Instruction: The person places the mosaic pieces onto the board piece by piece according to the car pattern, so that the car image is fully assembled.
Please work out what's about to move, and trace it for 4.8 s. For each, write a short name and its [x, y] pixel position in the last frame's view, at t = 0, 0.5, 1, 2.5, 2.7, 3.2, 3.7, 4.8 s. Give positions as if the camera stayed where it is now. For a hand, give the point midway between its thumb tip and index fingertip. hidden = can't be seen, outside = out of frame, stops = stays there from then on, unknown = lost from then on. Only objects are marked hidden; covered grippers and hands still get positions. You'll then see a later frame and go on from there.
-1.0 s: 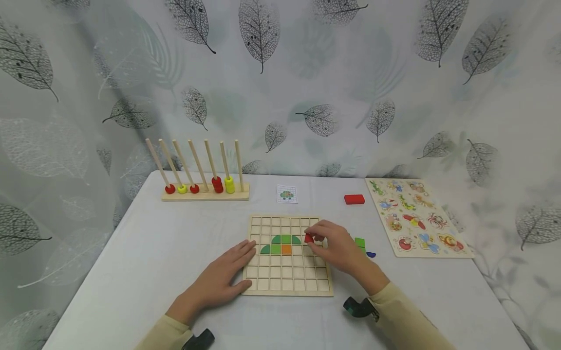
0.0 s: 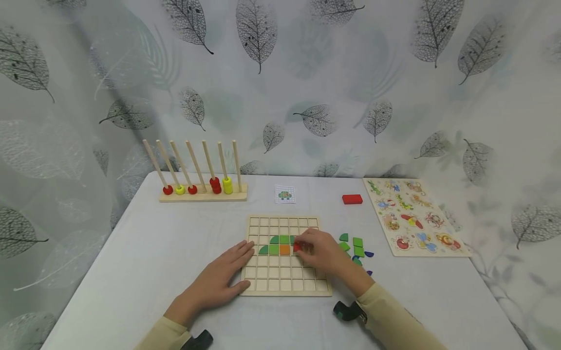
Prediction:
right hand: [297, 249] [296, 253] [296, 253] [329, 228] [335, 225] [346, 224] [348, 234] [346, 238]

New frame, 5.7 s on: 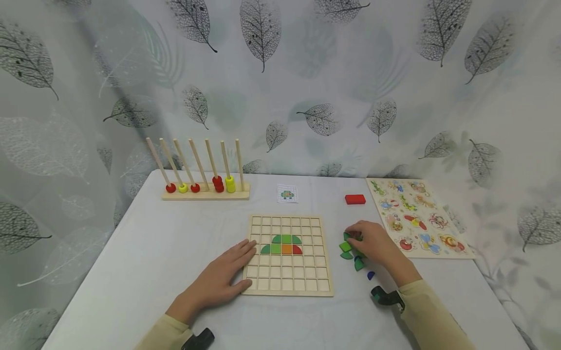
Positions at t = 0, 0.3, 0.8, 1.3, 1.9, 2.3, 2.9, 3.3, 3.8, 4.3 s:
dark green quarter-circle mosaic piece: [346, 236] [346, 236] [346, 233] [342, 231] [331, 233] [323, 236] [312, 244] [308, 248] stops
right hand: [348, 237] [348, 237] [350, 234] [344, 233] [332, 237] [324, 240] [313, 247] [310, 249] stops

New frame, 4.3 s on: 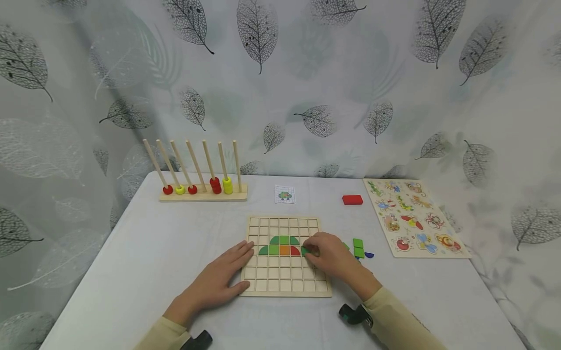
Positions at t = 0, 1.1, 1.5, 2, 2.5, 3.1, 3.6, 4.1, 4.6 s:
right hand: [307, 253] [306, 252] [315, 241] [336, 230] [344, 228] [352, 233] [349, 250] [343, 261] [340, 261]

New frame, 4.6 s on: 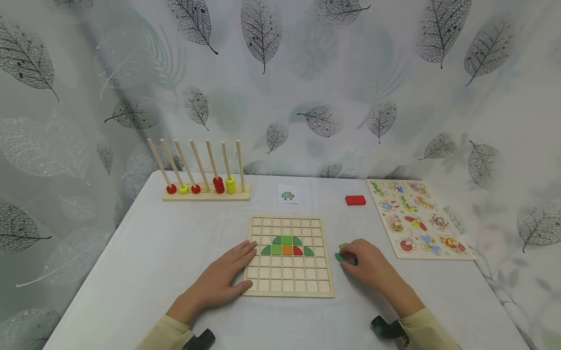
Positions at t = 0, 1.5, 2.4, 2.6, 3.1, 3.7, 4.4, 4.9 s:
dark green quarter-circle mosaic piece: [339, 257] [332, 250] [310, 249] [306, 249] [296, 250] [282, 253] [268, 256] [266, 259]
right hand: [342, 261] [334, 253] [312, 252] [308, 253] [298, 255] [284, 257] [269, 258] [267, 261]

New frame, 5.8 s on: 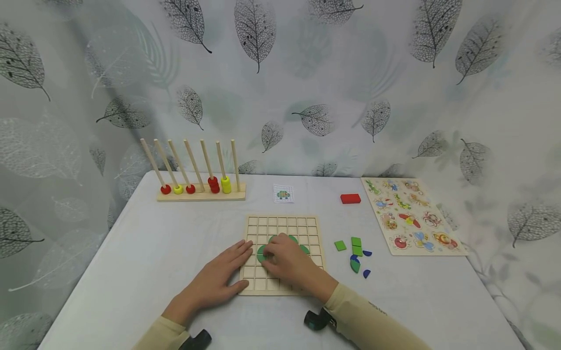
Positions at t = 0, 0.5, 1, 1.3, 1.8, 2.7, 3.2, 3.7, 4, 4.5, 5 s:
right hand: [265, 262] [270, 256] [291, 246] [305, 241] [328, 235] [342, 239] [343, 246] [341, 247] stops

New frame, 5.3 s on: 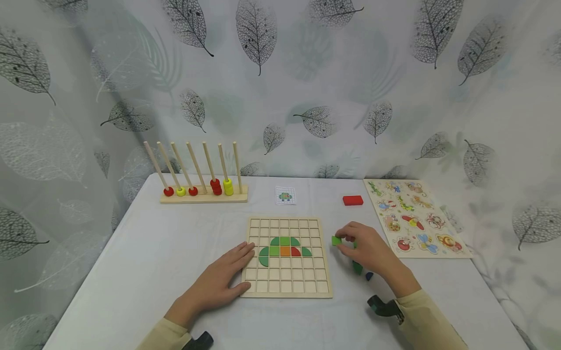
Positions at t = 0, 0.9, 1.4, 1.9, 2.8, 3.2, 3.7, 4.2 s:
light green square mosaic piece: [337, 241] [324, 241] [317, 242] [310, 242] [295, 244] [286, 250] [276, 255] [274, 260]
right hand: [338, 245] [327, 244] [319, 246] [312, 247] [297, 248] [287, 254] [278, 258] [276, 263]

